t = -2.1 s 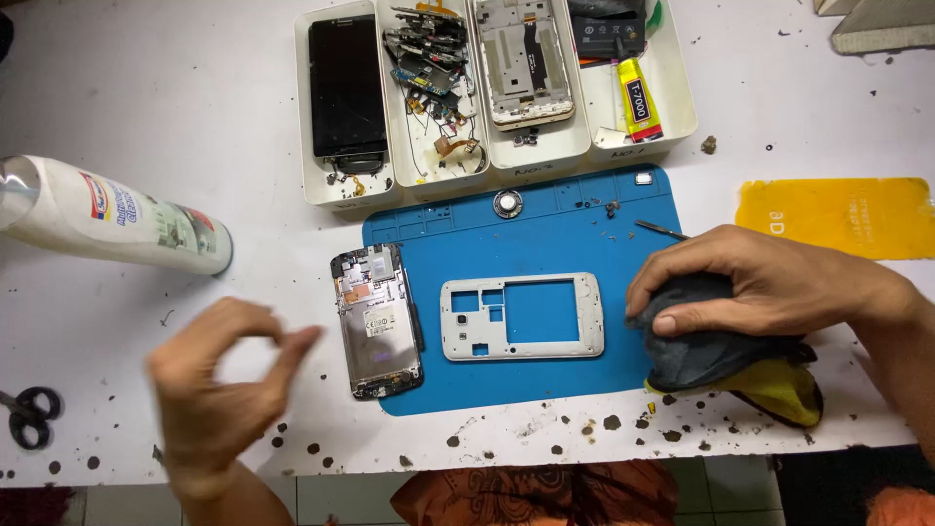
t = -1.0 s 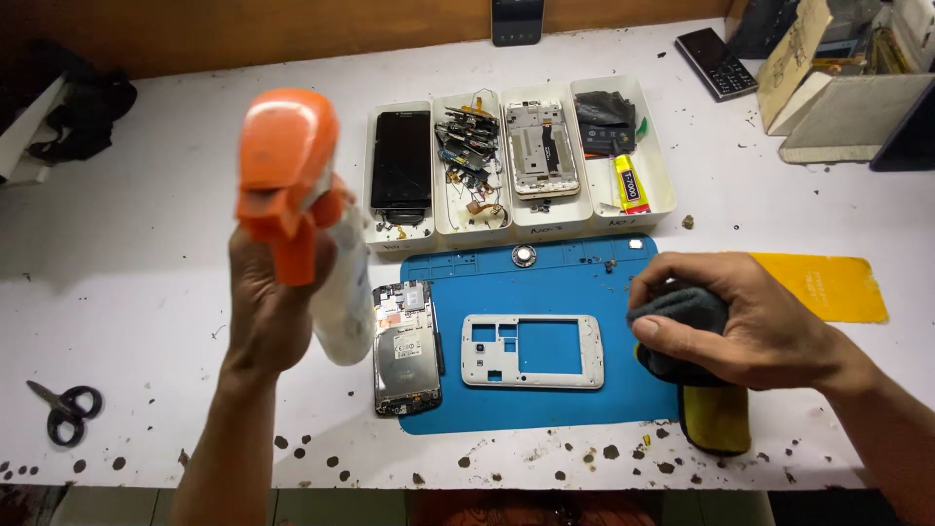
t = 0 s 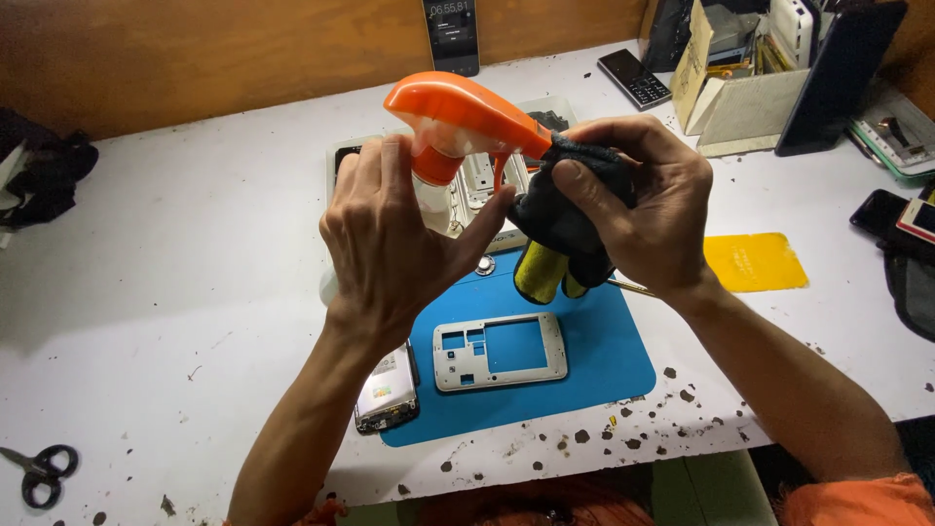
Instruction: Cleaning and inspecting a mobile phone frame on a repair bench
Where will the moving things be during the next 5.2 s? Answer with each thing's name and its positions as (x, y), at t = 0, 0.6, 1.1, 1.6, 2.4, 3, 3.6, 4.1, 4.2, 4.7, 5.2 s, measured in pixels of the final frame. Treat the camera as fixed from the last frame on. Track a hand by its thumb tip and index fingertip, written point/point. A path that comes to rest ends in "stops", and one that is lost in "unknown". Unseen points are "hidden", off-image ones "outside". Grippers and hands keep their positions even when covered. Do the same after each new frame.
white spray bottle with orange trigger: (421, 197) (429, 200) (411, 210) (425, 211) (145, 223) (292, 232) (418, 200) (407, 208) (384, 207) (165, 217) (106, 199)
grey and yellow cloth: (567, 222) (566, 225) (560, 241) (557, 237) (617, 265) (578, 274) (556, 225) (547, 231) (550, 241) (705, 272) (671, 302)
left hand: (507, 189)/(418, 172) (497, 178)/(424, 165) (500, 207)/(407, 174) (492, 191)/(427, 174) (177, 198)/(95, 174) (387, 223)/(287, 174) (501, 182)/(411, 163) (496, 204)/(403, 166) (473, 207)/(377, 161) (185, 185)/(125, 145) (69, 180)/(8, 174)
right hand: (563, 171)/(575, 134) (558, 178)/(567, 140) (563, 193)/(558, 159) (555, 191)/(556, 155) (628, 256)/(616, 223) (567, 234)/(556, 207) (542, 184)/(550, 144) (536, 193)/(541, 152) (549, 203)/(546, 165) (675, 211)/(663, 197) (634, 282)/(618, 261)

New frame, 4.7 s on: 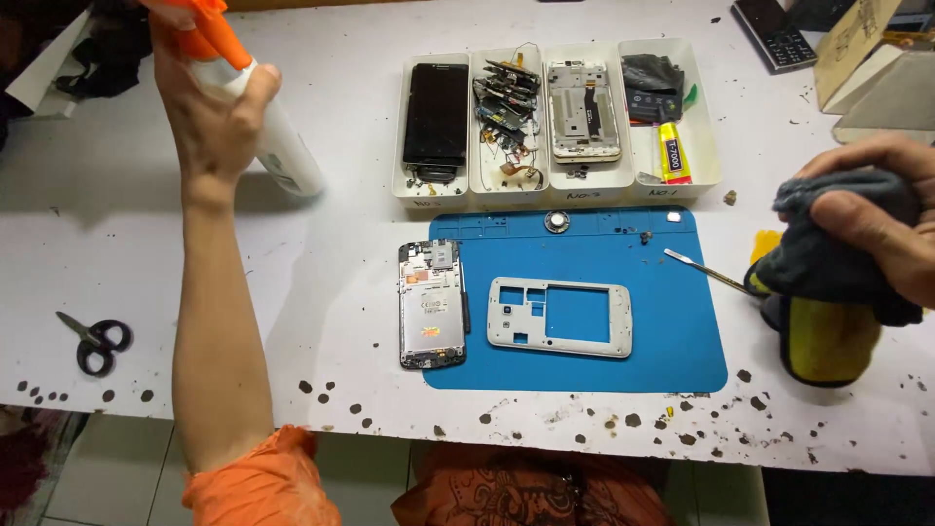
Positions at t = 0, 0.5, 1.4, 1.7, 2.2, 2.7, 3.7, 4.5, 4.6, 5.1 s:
white spray bottle with orange trigger: (251, 102) (179, 76) (182, 100) (265, 137) stops
grey and yellow cloth: (833, 275) (769, 300) (742, 308) (744, 310) (765, 281) (743, 279) (743, 276) (745, 271) (741, 274) (750, 270)
left hand: (265, 73)/(210, 13) (143, 49)/(84, 31) (213, 143)/(198, 132) (218, 216)/(154, 180) (568, 357)/(558, 280) stops
right hand: (817, 197)/(802, 179) (730, 270)/(714, 243) (684, 328)/(670, 289) (671, 318)/(654, 282) (632, 322)/(620, 302) (651, 337)/(620, 308) (622, 337)/(609, 323) (620, 296)/(614, 285) (624, 330)/(611, 314) (635, 317)/(626, 303)

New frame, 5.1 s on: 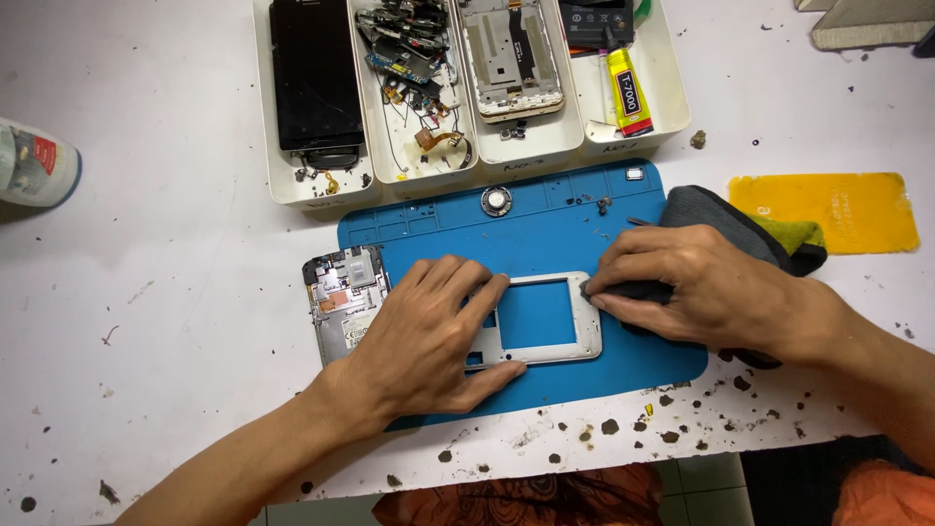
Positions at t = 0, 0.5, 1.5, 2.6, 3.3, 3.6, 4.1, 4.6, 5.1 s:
grey and yellow cloth: (726, 241) (726, 235) (719, 237) (698, 228) (709, 229) (695, 227) (726, 233) (731, 241) (723, 246)
right hand: (597, 310)/(585, 293) (598, 301)/(581, 280) (607, 304)/(578, 281) (555, 292)/(533, 274) (579, 292)/(558, 272) (554, 295)/(536, 276) (584, 298)/(564, 280) (580, 294)/(566, 273) (581, 307)/(570, 287)

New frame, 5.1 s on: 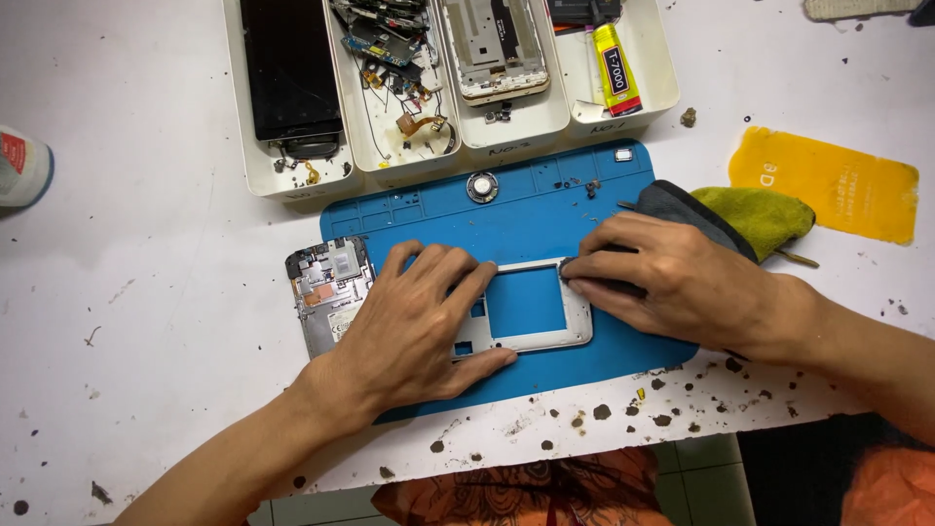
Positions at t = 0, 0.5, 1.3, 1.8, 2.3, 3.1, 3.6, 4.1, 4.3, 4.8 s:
grey and yellow cloth: (716, 226) (715, 229) (725, 237) (727, 234) (718, 232) (734, 229) (729, 227) (714, 214) (697, 209) (683, 206)
right hand: (572, 293)/(561, 273) (579, 303)/(563, 283) (582, 280)/(565, 261) (574, 271)/(558, 257) (559, 271)/(543, 256) (582, 273)/(568, 260) (576, 275)/(564, 261) (569, 279)/(553, 261) (539, 279)/(525, 264) (526, 281)/(514, 265)

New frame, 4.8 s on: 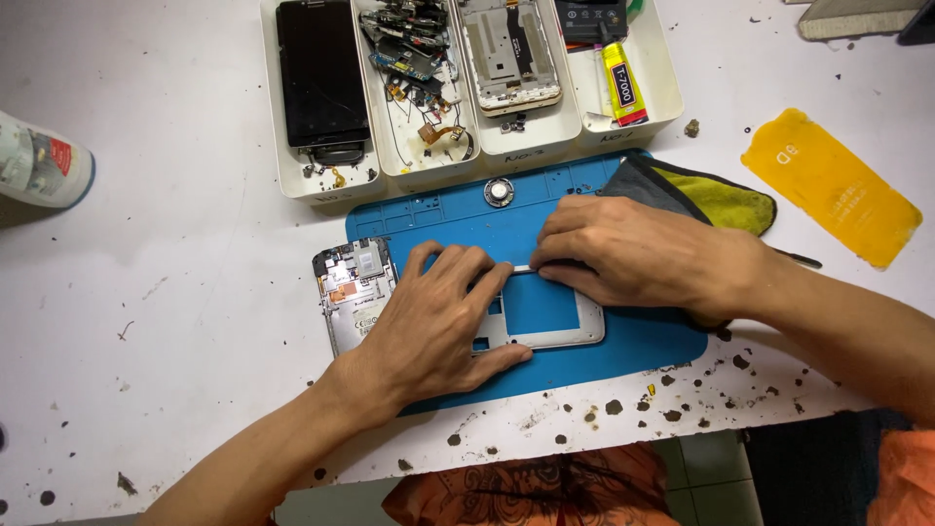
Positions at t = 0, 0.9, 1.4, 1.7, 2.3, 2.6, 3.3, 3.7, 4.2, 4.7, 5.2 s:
grey and yellow cloth: (690, 207) (693, 203) (691, 201) (678, 204) (695, 226) (708, 218) (707, 222) (704, 222) (704, 221) (702, 222) (711, 226)
right hand: (541, 279)/(528, 265) (564, 276)/(553, 267) (556, 278)/(546, 267) (545, 279)/(537, 268) (590, 335)/(580, 323) (581, 279)/(572, 264) (583, 299)/(573, 281) (579, 278)/(570, 260) (581, 285)/(572, 269) (585, 302)/(569, 283) (577, 270)/(563, 257)

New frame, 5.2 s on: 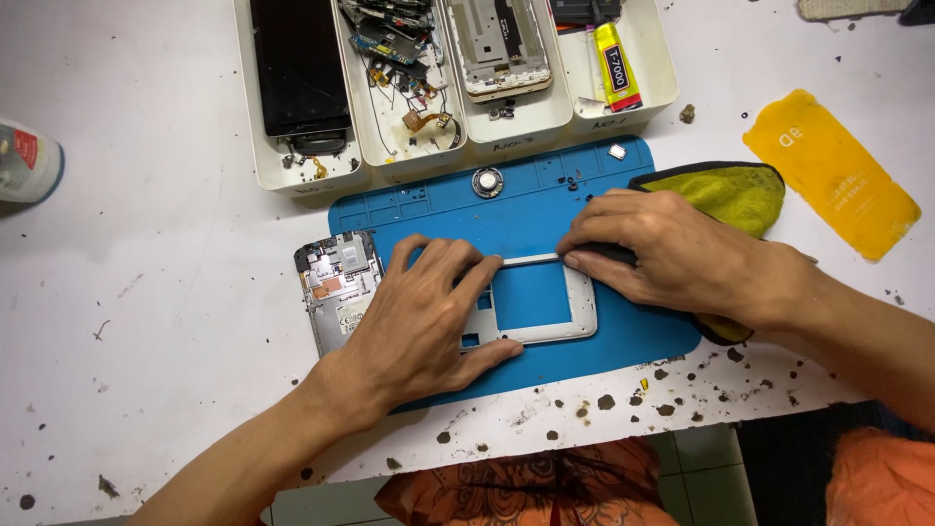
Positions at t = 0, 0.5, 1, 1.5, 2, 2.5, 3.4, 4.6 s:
right hand: (568, 263)/(554, 249) (588, 266)/(572, 253) (596, 272)/(578, 260) (592, 278)/(576, 268) (574, 280)/(559, 272) (575, 281)/(568, 276) (579, 280)/(565, 262) (615, 304)/(596, 290)

